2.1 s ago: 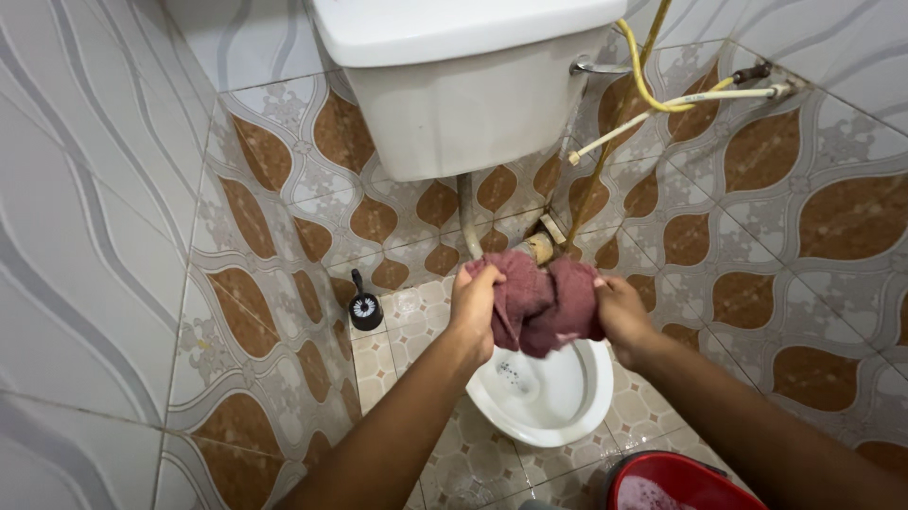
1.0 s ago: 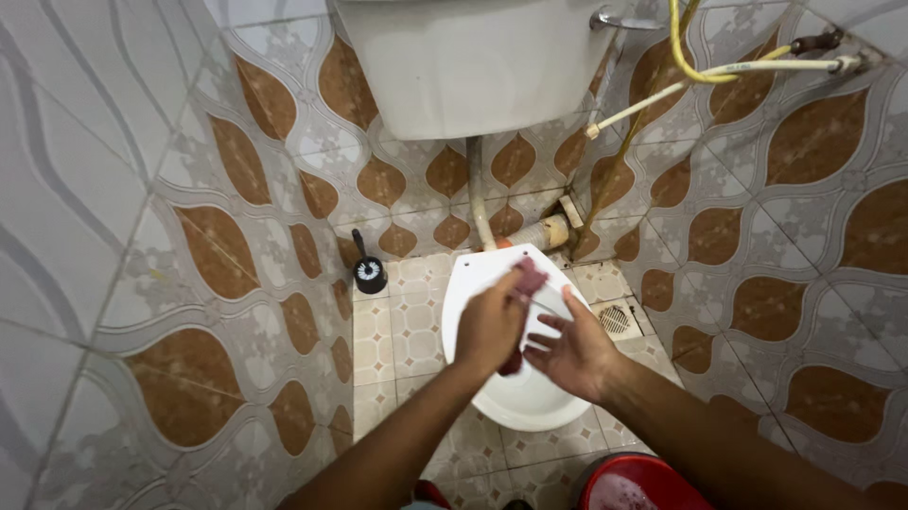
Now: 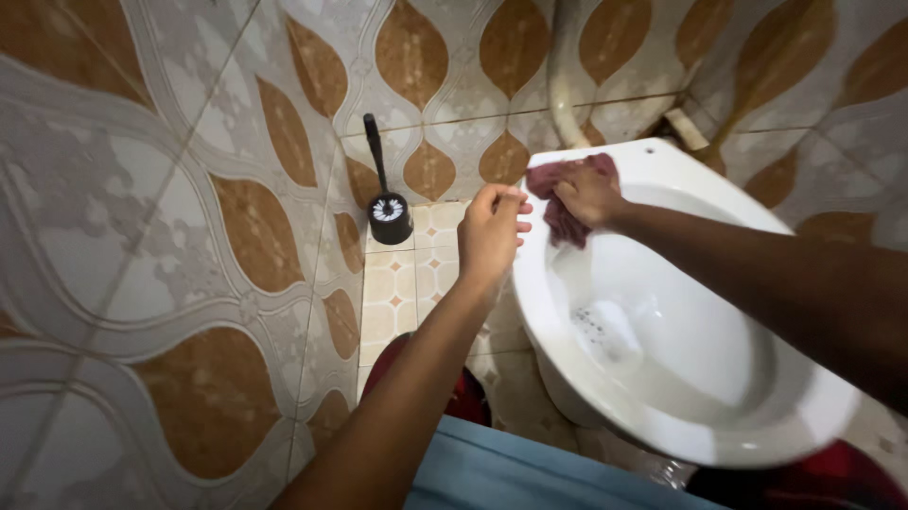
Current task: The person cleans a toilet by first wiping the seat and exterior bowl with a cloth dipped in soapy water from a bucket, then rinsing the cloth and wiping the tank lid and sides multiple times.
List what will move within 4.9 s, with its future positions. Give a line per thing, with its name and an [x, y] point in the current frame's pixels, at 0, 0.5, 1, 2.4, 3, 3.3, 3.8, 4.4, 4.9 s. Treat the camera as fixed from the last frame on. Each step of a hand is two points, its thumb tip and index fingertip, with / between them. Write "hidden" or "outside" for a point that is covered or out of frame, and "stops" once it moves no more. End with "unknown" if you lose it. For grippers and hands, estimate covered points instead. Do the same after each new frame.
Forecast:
maroon cloth: [569, 195] [572, 202] [584, 189] [616, 173] [613, 179] [609, 174] [593, 187] [609, 174] [643, 203]
left hand: [515, 196]/[522, 200] [487, 219]/[499, 223] [476, 224]/[489, 226] [463, 211]/[479, 213] [460, 213]/[473, 212] [460, 213]/[473, 211] [458, 215]/[471, 212] [450, 215]/[460, 213] [444, 222]/[457, 218]
right hand: [569, 175]/[559, 173] [558, 185]/[548, 168] [570, 153]/[560, 168] [564, 143]/[568, 141] [566, 149]/[566, 143] [563, 145]/[558, 140] [555, 146]/[563, 134] [605, 122]/[619, 109] [584, 167]/[578, 137]

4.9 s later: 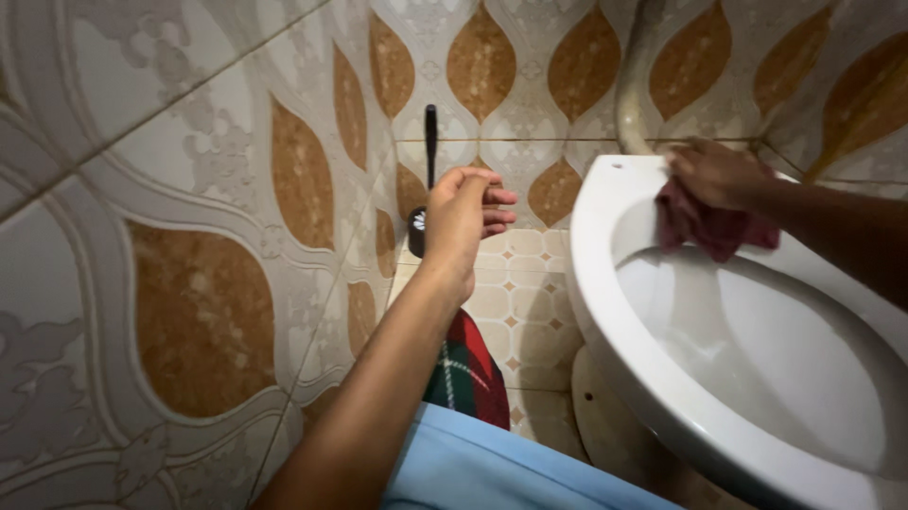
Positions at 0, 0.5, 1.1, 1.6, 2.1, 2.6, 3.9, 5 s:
maroon cloth: [707, 220] [607, 224] [726, 192] outside [800, 477] [616, 217] [834, 240] [894, 323]
left hand: [481, 178]/[496, 179] [488, 179]/[501, 181] [509, 184]/[521, 182] [551, 195]/[564, 195] [536, 197]/[549, 193] [503, 188]/[516, 187] [548, 172]/[559, 172] [535, 175]/[545, 177]
right hand: [640, 171]/[635, 146] [547, 194]/[548, 193] [705, 167]/[718, 140] outside outside/[749, 428] [612, 277]/[550, 238] [802, 253]/[849, 213] [872, 332]/outside

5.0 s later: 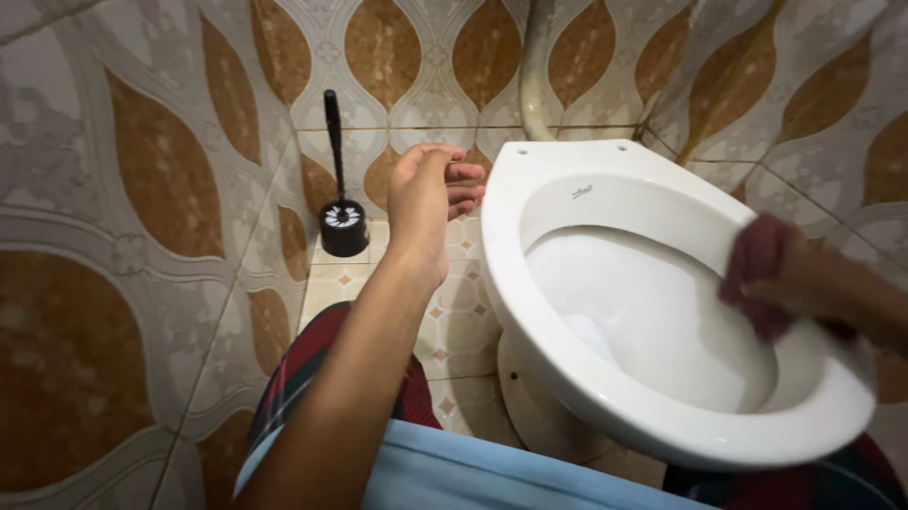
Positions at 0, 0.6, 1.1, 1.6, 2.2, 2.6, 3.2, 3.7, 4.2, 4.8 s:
maroon cloth: [763, 275] [554, 340] [557, 190] [514, 293] [590, 167] [695, 217] [760, 399] [564, 297] [712, 429] [796, 273]
left hand: [445, 153]/[457, 156] [449, 153]/[462, 153] [426, 152]/[440, 151] [416, 146]/[429, 145] [423, 149]/[439, 147] [451, 142]/[462, 143] [516, 153]/[529, 151] [508, 151]/[522, 152] [520, 155]/[532, 158] [574, 150]/[583, 153]
right hand: [748, 284]/[782, 247] [543, 296]/[535, 335] [505, 184]/[506, 193] [517, 339]/[510, 344] [561, 152]/[567, 158] [699, 206]/[711, 179] [734, 407]/[720, 376] [500, 283]/[508, 220] [637, 474]/[667, 375] [810, 239]/[779, 264]

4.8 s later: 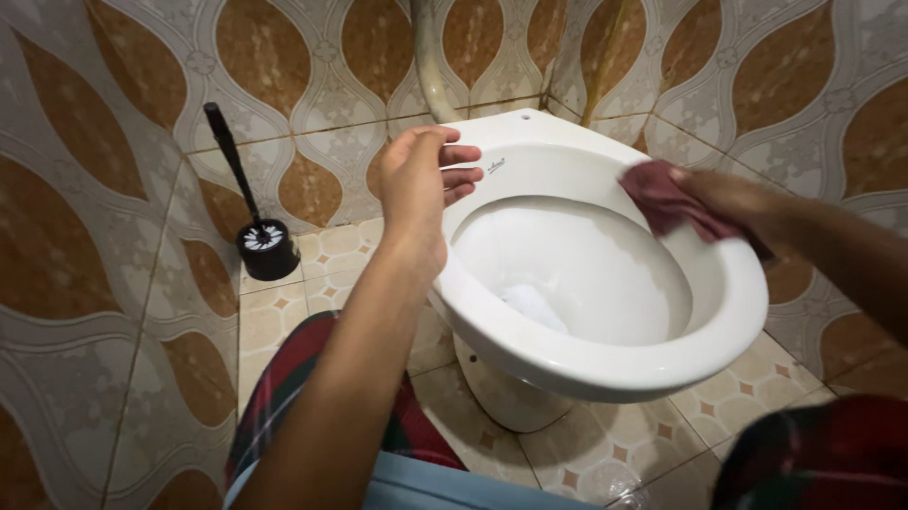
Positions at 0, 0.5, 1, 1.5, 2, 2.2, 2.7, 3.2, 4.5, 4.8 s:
maroon cloth: [678, 203] [636, 188] [636, 382] [448, 282] [521, 169] [565, 164] [686, 218] [540, 165] [730, 279] [648, 352]
left hand: [442, 135]/[453, 136] [445, 136]/[460, 134] [453, 148]/[464, 147] [387, 139]/[402, 136] [335, 151]/[351, 147] [337, 154]/[353, 150] [351, 164]/[366, 160] [329, 162]/[345, 160] [364, 165]/[380, 163] [375, 164]/[393, 160]
right hand: [680, 170]/[664, 198] [611, 199]/[645, 172] [581, 377]/[588, 336] [404, 267]/[391, 259] [498, 138]/[507, 130] [547, 134]/[560, 120] [676, 224]/[703, 167] [526, 176]/[527, 108] [703, 282]/[710, 246] [653, 325]/[638, 297]

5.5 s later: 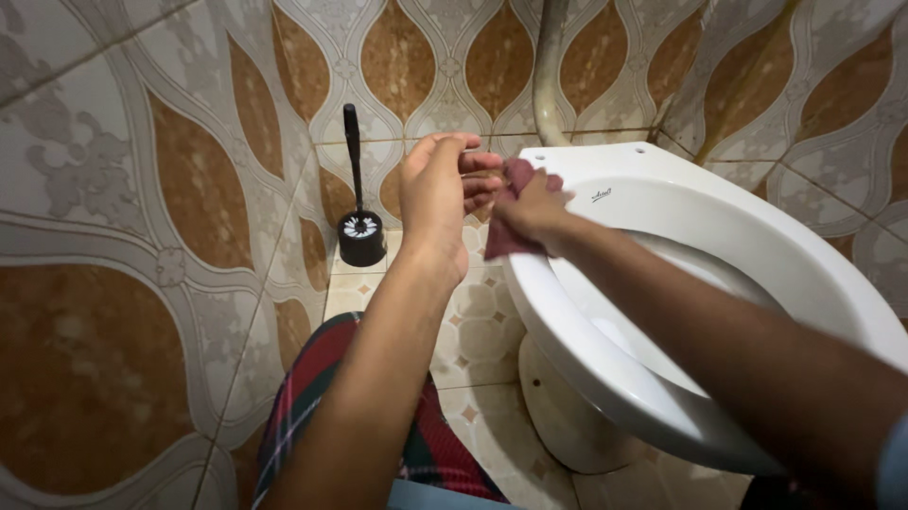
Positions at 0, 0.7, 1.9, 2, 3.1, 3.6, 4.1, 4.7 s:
maroon cloth: [516, 213] [509, 326] [563, 349] [532, 272] [661, 391] [799, 418] [796, 227] [667, 167]
left hand: [459, 143]/[472, 141] [481, 138]/[499, 137] [416, 151]/[429, 150] [393, 153]/[408, 152] [378, 155]/[394, 155] [473, 138]/[489, 137] [497, 139]/[510, 140] [478, 144]/[493, 145]
right hand: [489, 201]/[539, 174] [551, 383]/[503, 288] [556, 361]/[577, 328] [515, 284]/[537, 267] [649, 441]/[630, 398] [820, 424]/[780, 351] [785, 193]/[756, 212] [661, 163]/[675, 125]

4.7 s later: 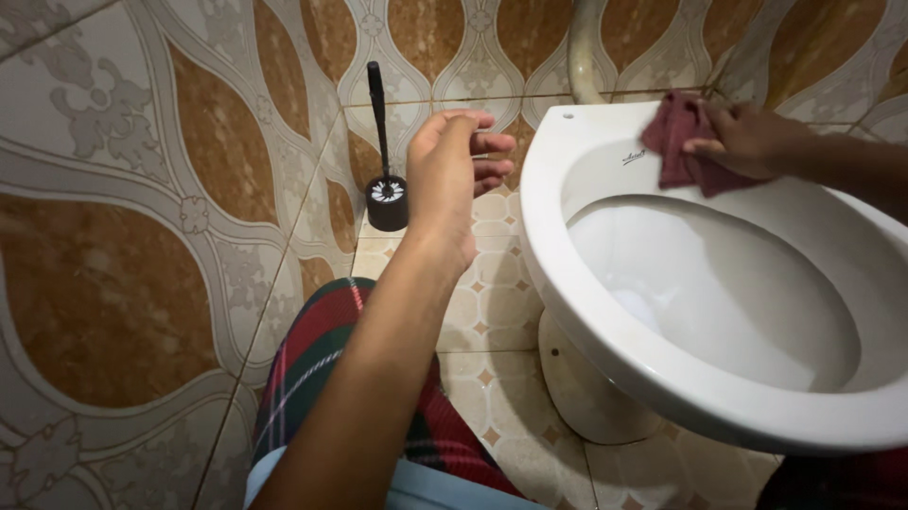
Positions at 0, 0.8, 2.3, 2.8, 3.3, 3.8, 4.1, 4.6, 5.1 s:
maroon cloth: [692, 147] [872, 300] [792, 196] outside [773, 465] [812, 272] [798, 368] [528, 300] [538, 123]
left hand: [470, 120]/[487, 122] [470, 124]/[485, 127] [483, 66]/[500, 73] outside outside outside outside outside [285, 44]/[325, 57]
right hand: [685, 143]/[705, 102] [843, 286]/[824, 296] [788, 167]/[762, 190] outside/[826, 327] [790, 397]/[702, 414] [783, 295]/[816, 273] [752, 395]/[780, 350] [544, 427]/[498, 339] [523, 120]/[520, 89]

